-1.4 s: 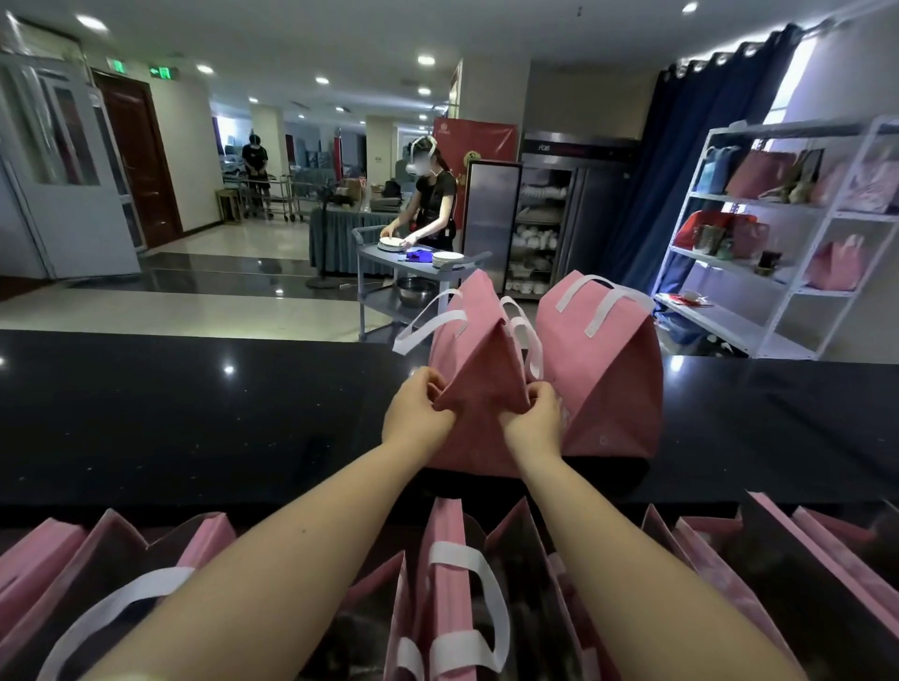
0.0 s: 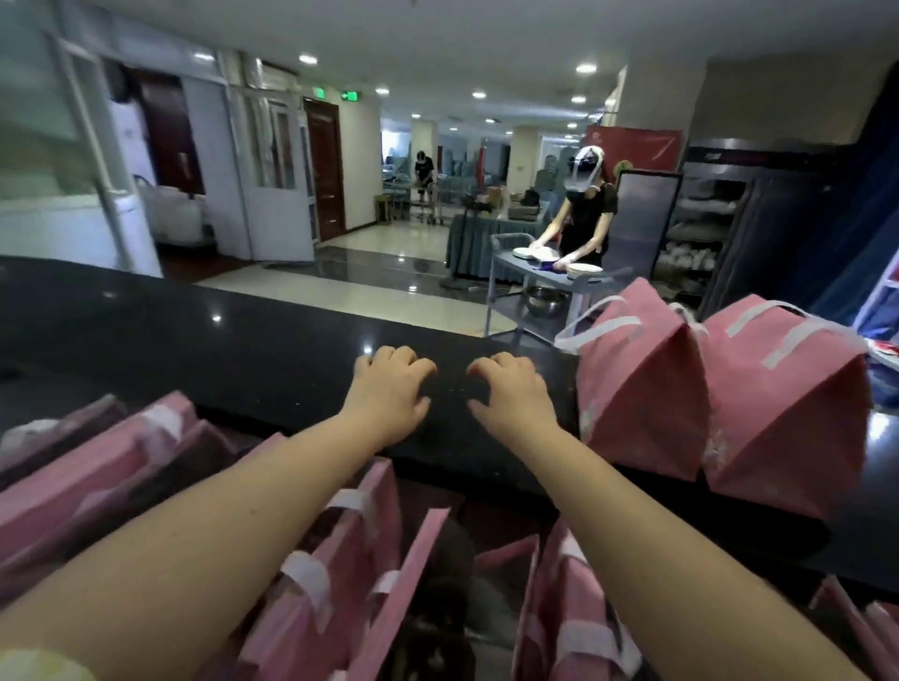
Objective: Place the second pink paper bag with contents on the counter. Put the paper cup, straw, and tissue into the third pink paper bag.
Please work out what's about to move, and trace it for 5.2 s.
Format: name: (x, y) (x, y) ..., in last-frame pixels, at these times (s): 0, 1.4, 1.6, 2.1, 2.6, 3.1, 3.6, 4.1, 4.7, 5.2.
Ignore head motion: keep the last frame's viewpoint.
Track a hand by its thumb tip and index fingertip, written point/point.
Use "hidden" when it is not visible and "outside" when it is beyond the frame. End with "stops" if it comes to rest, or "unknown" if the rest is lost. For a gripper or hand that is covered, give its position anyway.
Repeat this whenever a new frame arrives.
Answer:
pink cat-print bag with white handles: hidden (129, 523) (102, 518) outside outside outside outside outside stops
left hand: (431, 396)/(433, 365) outside outside outside unknown
right hand: (470, 398)/(470, 366) (109, 422)/(115, 412) (89, 412)/(76, 410) outside outside outside outside unknown

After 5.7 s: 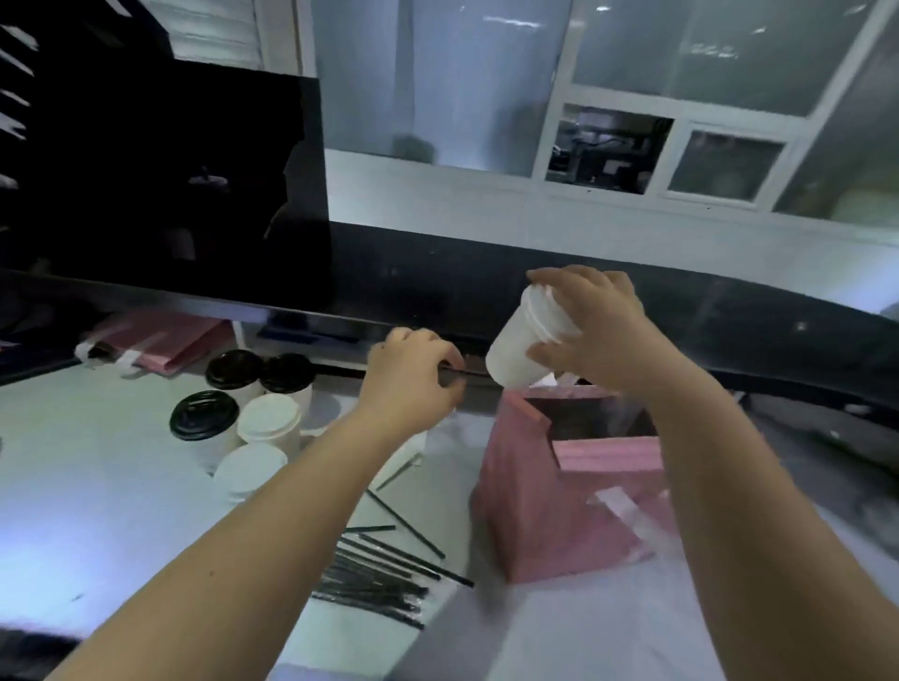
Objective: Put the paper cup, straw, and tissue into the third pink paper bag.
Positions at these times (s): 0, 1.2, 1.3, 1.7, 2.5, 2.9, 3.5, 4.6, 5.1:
pink cat-print bag with white handles: (576, 484) (574, 490) (566, 484) (564, 479) (516, 452) (516, 452) (516, 452) (561, 483) (567, 482)
paper cup with white lid: (531, 337) (554, 491) (550, 485) (558, 475) stops
paper cup with black lid: (207, 427) (207, 427) (207, 427) (207, 427) (207, 427) (198, 428) (212, 364) (570, 415) (586, 463)
left hand: (462, 375)/(462, 361) (594, 529)/(574, 407) (593, 526)/(573, 406) (591, 494)/(562, 397) (231, 452)/(217, 417) (117, 458)/(113, 423) (144, 351)/(146, 313) (581, 490)/(570, 385) (583, 502)/(563, 379)
right hand: (532, 348)/(527, 271) (544, 519)/(527, 452) (529, 511)/(514, 452) (523, 486)/(510, 437) (276, 447)/(264, 413) (182, 444)/(182, 404) (205, 368)/(182, 306) (585, 423)/(561, 374) (595, 470)/(561, 422)

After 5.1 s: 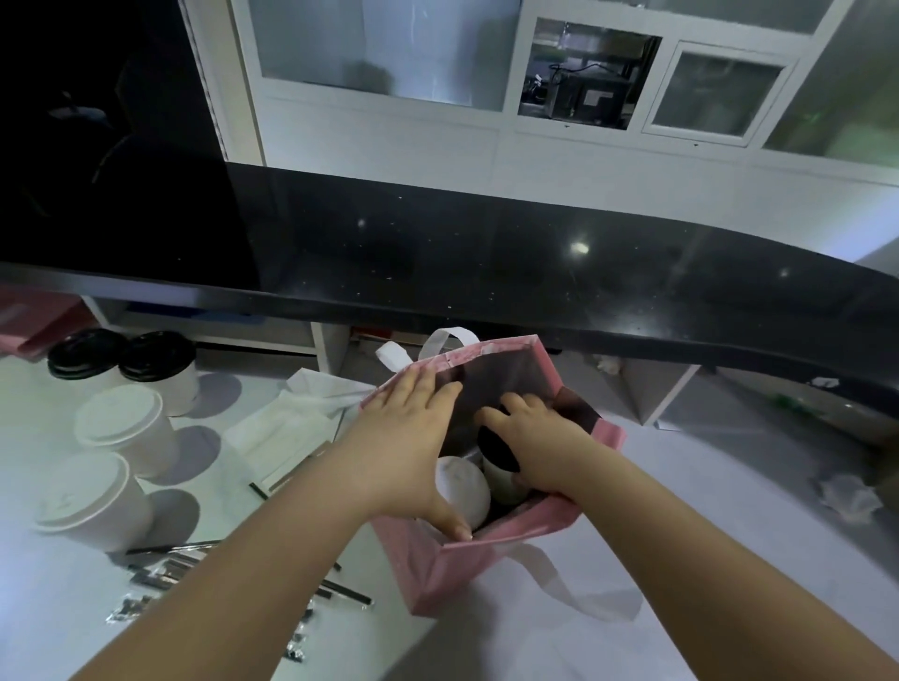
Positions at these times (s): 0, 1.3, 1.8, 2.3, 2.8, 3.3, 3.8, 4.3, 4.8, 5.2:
pink cat-print bag with white handles: (478, 484) (466, 476) (466, 476) (466, 476) (466, 476) (466, 476) (459, 497) (448, 481) stops
wrapped black straws: hidden (260, 555) (261, 515) (232, 524) (241, 500) (225, 245) (457, 408) hidden hidden hidden
left hand: (467, 530)/(461, 368) (292, 395)/(296, 352) (151, 583)/(170, 536) (148, 567)/(173, 527) (138, 536)/(168, 500) (239, 343)/(263, 310) (415, 425)/(412, 376) (324, 351)/(315, 319) (207, 448)/(207, 408) (225, 472)/(231, 437)
right hand: (510, 470)/(474, 412) (345, 399)/(327, 352) (293, 525)/(292, 514) (246, 532)/(248, 519) (270, 493)/(268, 495) (293, 288)/(303, 291) (494, 417)/(481, 416) (389, 369)/(378, 343) (261, 438)/(253, 418) (292, 437)/(319, 420)

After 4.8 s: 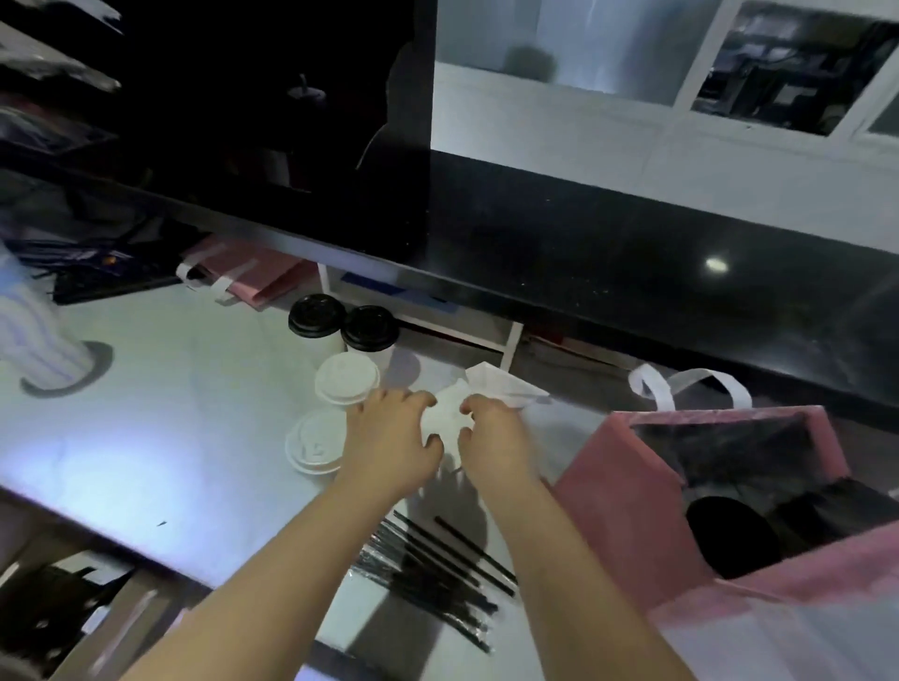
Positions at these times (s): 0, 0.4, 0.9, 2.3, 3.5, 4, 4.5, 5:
pink cat-print bag with white handles: (709, 520) (709, 520) (709, 520) (709, 520) (716, 565) (817, 596) (807, 593) (780, 587)
white tissue: (448, 418) (448, 418) (463, 420) (714, 324) (741, 515) hidden hidden hidden
left hand: (438, 432)/(434, 393) (430, 452)/(431, 418) (432, 426)/(434, 395) (643, 341)/(652, 312) (692, 426)/(702, 407) (802, 451)/(800, 411) (747, 416)/(742, 425) (723, 481)/(708, 447)
right hand: (475, 430)/(464, 409) (476, 429)/(498, 416) (475, 417)/(478, 413) (781, 312)/(782, 299) (749, 580)/(722, 586) outside outside outside

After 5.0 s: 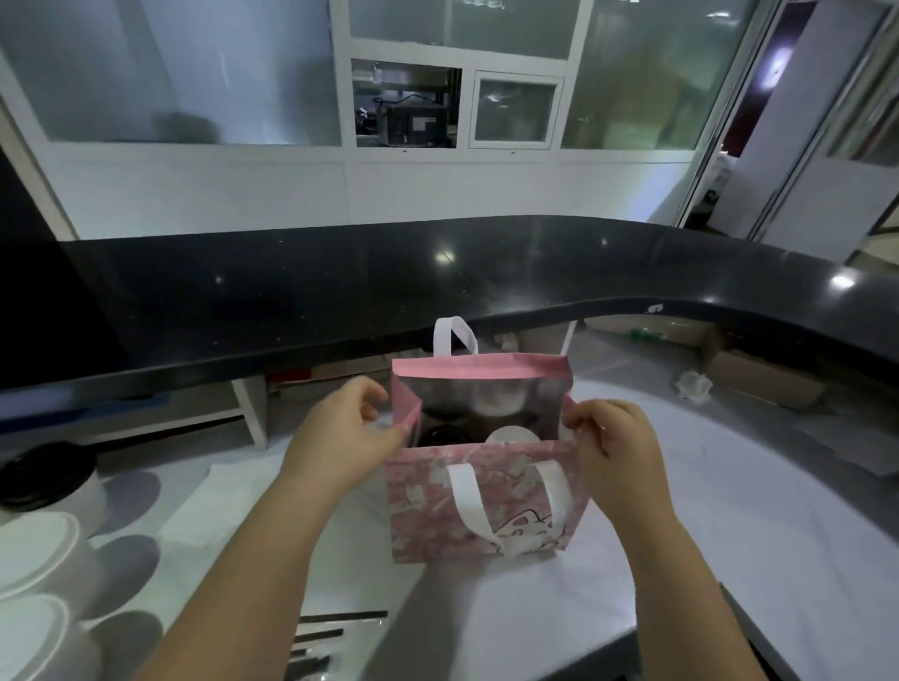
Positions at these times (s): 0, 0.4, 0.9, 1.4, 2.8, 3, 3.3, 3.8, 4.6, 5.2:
pink cat-print bag with white handles: (485, 470) (497, 466) (512, 459) (513, 460) (497, 485) (499, 487) (496, 487) (501, 497) (496, 498) (495, 482)
left hand: (411, 422)/(393, 403) (439, 368)/(450, 353) (426, 331)/(430, 339) (395, 379)/(371, 362) (414, 455)/(404, 444) (411, 450)/(388, 432) (414, 460)/(413, 440) (474, 417)/(484, 413) (427, 443)/(426, 443) (413, 475)/(391, 452)
right hand: (588, 430)/(567, 426) (525, 386)/(511, 354) (546, 347)/(542, 346) (623, 364)/(594, 375) (550, 398)/(557, 396) (548, 407)/(572, 374) (551, 420)/(545, 401) (496, 435)/(489, 433) (542, 414)/(535, 416) (555, 446)/(559, 407)

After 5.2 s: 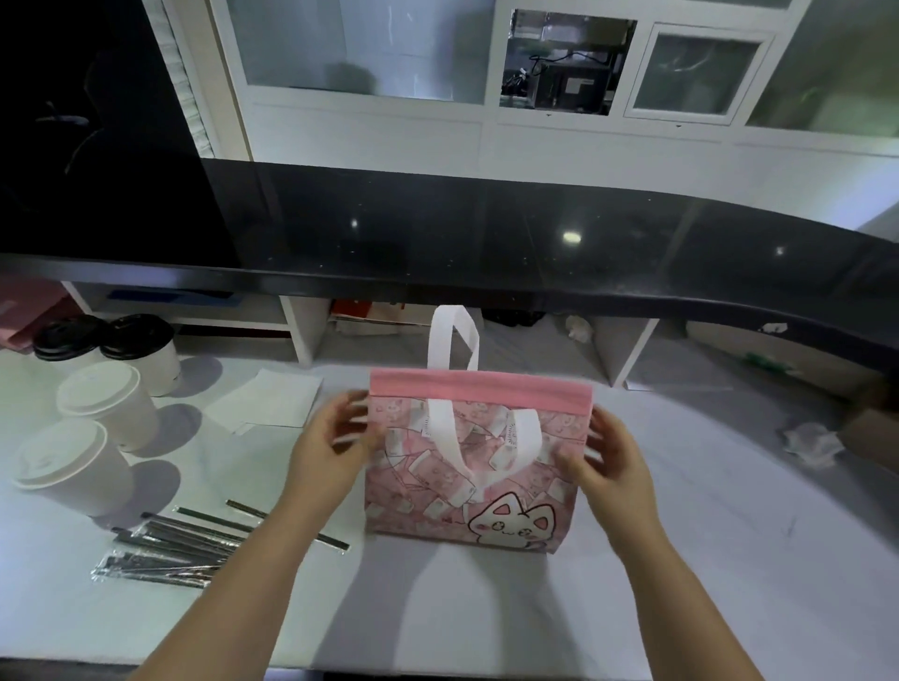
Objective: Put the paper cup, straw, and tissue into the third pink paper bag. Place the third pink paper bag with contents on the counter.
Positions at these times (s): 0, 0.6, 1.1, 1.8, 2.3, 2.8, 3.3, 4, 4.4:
pink cat-print bag with white handles: (475, 461) (504, 429) (751, 608) hidden hidden hidden hidden hidden hidden
left hand: (388, 424)/(375, 395) (410, 445)/(423, 430) (581, 520)/(604, 507) unknown
right hand: (556, 446)/(578, 405) (575, 503)/(577, 484) outside unknown

